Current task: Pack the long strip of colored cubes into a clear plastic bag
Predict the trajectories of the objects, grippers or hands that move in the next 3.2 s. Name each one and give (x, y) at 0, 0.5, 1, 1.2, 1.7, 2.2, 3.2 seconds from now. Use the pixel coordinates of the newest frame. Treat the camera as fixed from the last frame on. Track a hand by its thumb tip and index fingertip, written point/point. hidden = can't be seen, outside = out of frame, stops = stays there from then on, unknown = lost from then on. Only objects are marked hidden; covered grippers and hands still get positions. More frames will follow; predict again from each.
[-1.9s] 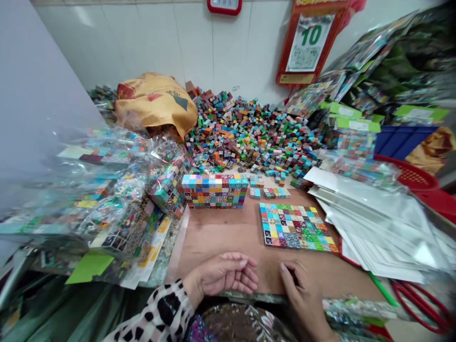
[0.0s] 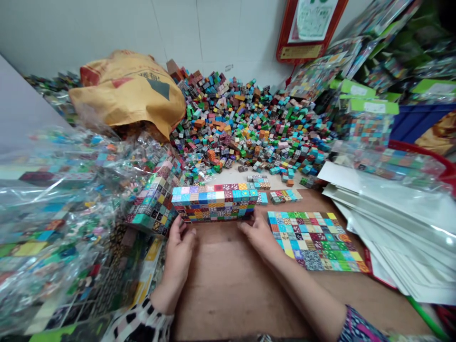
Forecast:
long block of colored cubes: (215, 202) (215, 202) (214, 202) (214, 201) (214, 203) (215, 219) (219, 239)
left hand: (192, 228)/(179, 214) (193, 224)/(187, 209) (195, 220)/(192, 209) (196, 220)/(193, 209) (197, 223)/(194, 209) (198, 242)/(194, 227) (177, 270)/(161, 245)

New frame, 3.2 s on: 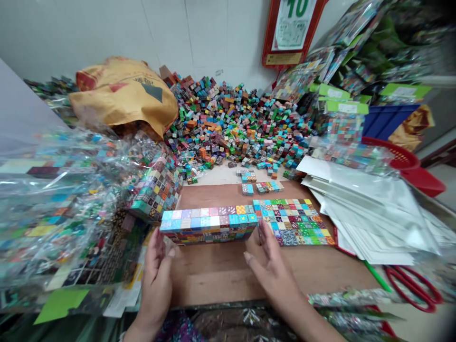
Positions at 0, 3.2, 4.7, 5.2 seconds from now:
long block of colored cubes: (209, 225) (193, 217) stops
clear plastic bag: (363, 198) (363, 198) (367, 186) (369, 191)
right hand: (248, 252)/(263, 221) (361, 204)/(376, 192) (401, 218)/(442, 222) unknown

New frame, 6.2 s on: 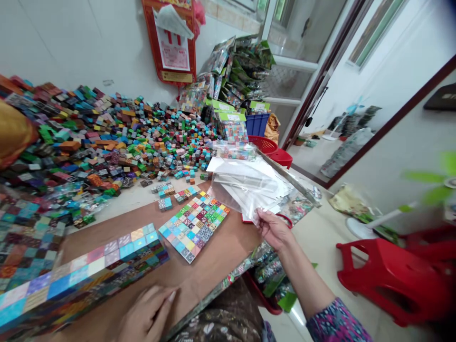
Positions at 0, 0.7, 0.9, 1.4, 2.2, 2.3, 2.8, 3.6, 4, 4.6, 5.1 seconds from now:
clear plastic bag: (249, 190) (246, 194) (247, 194) (247, 193) (244, 192) (243, 191) (243, 191) (241, 191) (240, 192) (239, 196) (235, 196)
left hand: (173, 302)/(179, 291) (212, 263)/(224, 252) (229, 238)/(238, 225) (241, 230)/(243, 218) (243, 218)/(245, 211) (243, 219)/(245, 210) (238, 216)/(239, 218) (244, 215)/(241, 217) (246, 212)/(245, 211) (245, 205)/(241, 209) (257, 209)/(260, 201)
right hand: (256, 210)/(258, 212) (246, 220)/(245, 221) (247, 221)/(246, 221) (247, 219)/(246, 223) (248, 213)/(247, 223) (247, 214)/(245, 221) (244, 215)/(244, 222) (250, 211)/(244, 216) (247, 214)/(242, 221) (247, 211)/(244, 217) (248, 215)/(245, 216)

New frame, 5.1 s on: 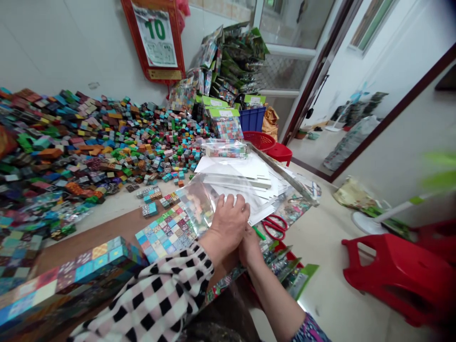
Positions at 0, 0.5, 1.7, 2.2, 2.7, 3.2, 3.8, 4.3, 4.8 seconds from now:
clear plastic bag: (219, 199) (218, 201) (219, 201) (223, 207) (220, 206) (234, 211) (238, 223) (246, 264) (240, 287)
left hand: (244, 214)/(248, 204) (235, 227)/(237, 211) (230, 232)/(229, 231) (220, 213)/(220, 218) (218, 207)/(221, 202) (224, 215)/(225, 216) (218, 227)/(226, 225) (228, 280)/(241, 268) (244, 336)/(253, 312)
right hand: (234, 221)/(232, 221) (237, 217)/(234, 217) (236, 217)/(238, 215) (237, 217)/(238, 219) (244, 203)/(244, 202) (267, 206)/(264, 203) (275, 199)/(277, 198) (287, 198)/(288, 195) (275, 202)/(276, 198)

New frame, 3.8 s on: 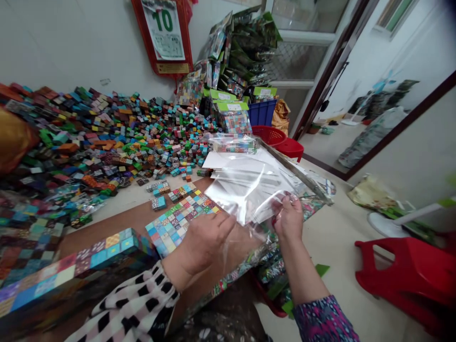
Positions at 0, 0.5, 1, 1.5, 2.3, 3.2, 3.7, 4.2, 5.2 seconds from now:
flat slab of colored cubes: (182, 222) (182, 222) (182, 222) (182, 222) (182, 222) (182, 222) (183, 227) (185, 227) (199, 215)
clear plastic bag: (246, 219) (255, 261) (249, 285) (253, 301) (255, 304) (261, 320) (254, 329) (238, 323) hidden
clear plastic bag: (265, 193) (268, 196) (263, 197) (260, 199) (277, 185) (264, 186) stops
left hand: (226, 222)/(234, 221) (236, 276)/(249, 265) (253, 334)/(262, 311) outside/(271, 339) outside outside outside outside unknown
right hand: (286, 195)/(288, 195) (300, 195)/(300, 192) (285, 199)/(287, 194) (270, 209)/(275, 204) (298, 194)/(307, 196) (266, 201)/(268, 192) (160, 250)/(154, 237) (150, 245)/(146, 234) (171, 230)/(168, 217)

